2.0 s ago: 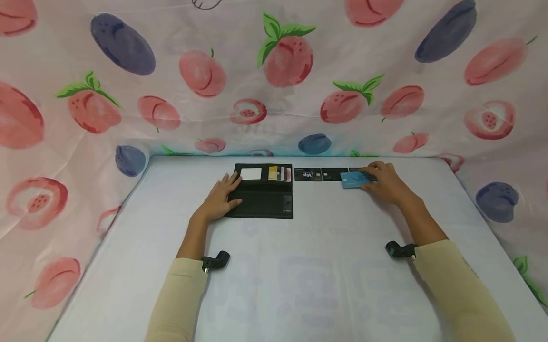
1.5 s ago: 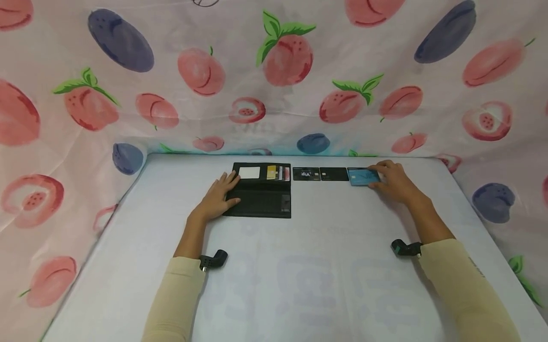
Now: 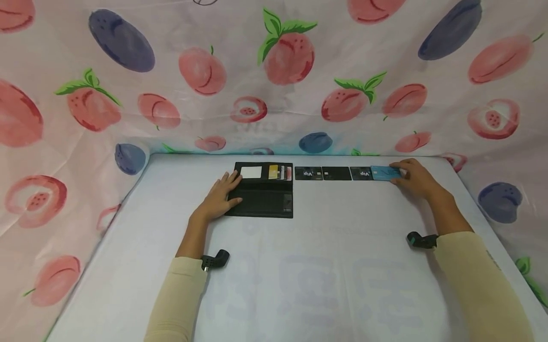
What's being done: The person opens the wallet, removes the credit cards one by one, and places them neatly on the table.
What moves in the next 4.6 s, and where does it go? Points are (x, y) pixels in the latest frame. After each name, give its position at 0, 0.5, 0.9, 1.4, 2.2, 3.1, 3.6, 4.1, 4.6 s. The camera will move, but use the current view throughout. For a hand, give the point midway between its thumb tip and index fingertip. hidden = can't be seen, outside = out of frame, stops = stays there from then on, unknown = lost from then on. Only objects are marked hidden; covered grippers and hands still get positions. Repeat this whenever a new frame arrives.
right hand: (391, 174) (395, 173) (401, 174) (399, 174) (398, 173) (394, 170) (374, 174) (358, 174) (333, 180)

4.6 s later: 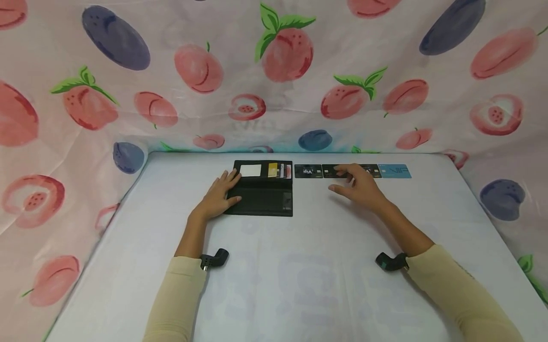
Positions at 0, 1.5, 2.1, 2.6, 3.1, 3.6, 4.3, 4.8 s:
right hand: (333, 179) (289, 201) (289, 200) (290, 200) (295, 201) stops

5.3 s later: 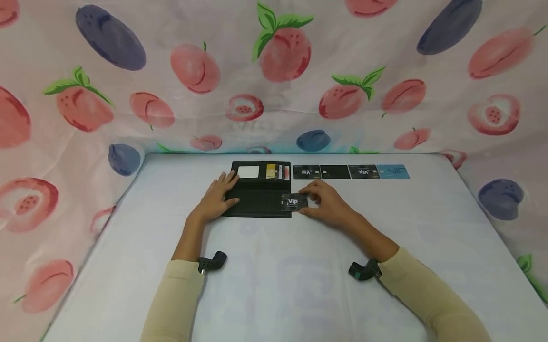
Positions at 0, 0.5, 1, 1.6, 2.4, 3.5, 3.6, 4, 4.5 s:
black VIP card: (295, 201) (300, 199) (306, 191) stops
right hand: (300, 202) (307, 198) (313, 192) (315, 188) (315, 188) (316, 187) (316, 187) (315, 187) (305, 180)

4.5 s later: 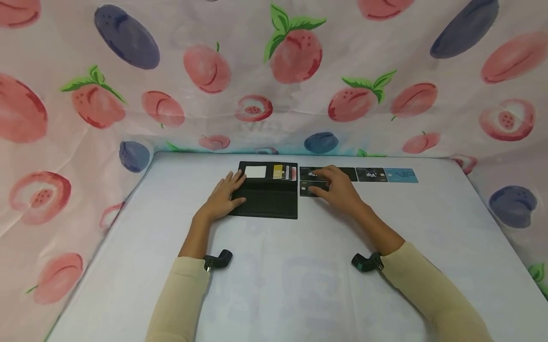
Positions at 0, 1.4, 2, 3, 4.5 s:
right hand: (312, 181) (279, 174) (278, 172) (279, 173) (291, 174)

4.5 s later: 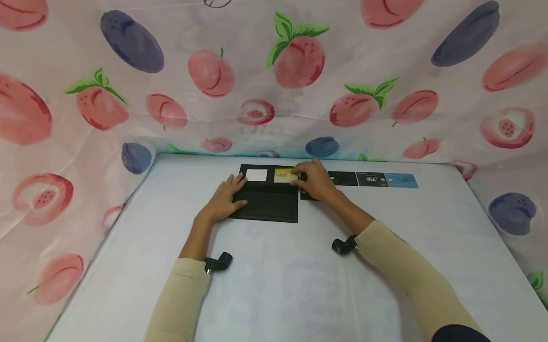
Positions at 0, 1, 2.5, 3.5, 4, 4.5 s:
gold card: (286, 176) (303, 177) (325, 190) (338, 193) (344, 194) (345, 194)
right hand: (292, 177) (312, 180) (333, 192) (347, 196) (352, 196) (355, 197)

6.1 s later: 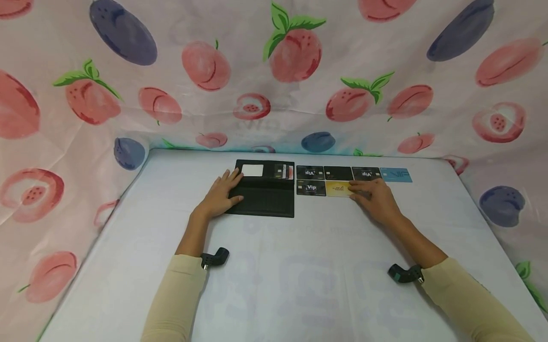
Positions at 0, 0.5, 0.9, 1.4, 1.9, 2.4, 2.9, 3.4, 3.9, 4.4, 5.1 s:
right hand: (351, 191) (351, 191) (350, 191) (350, 191) (349, 190) (340, 186) (326, 184) (313, 181) (303, 178) (293, 175) (284, 172)

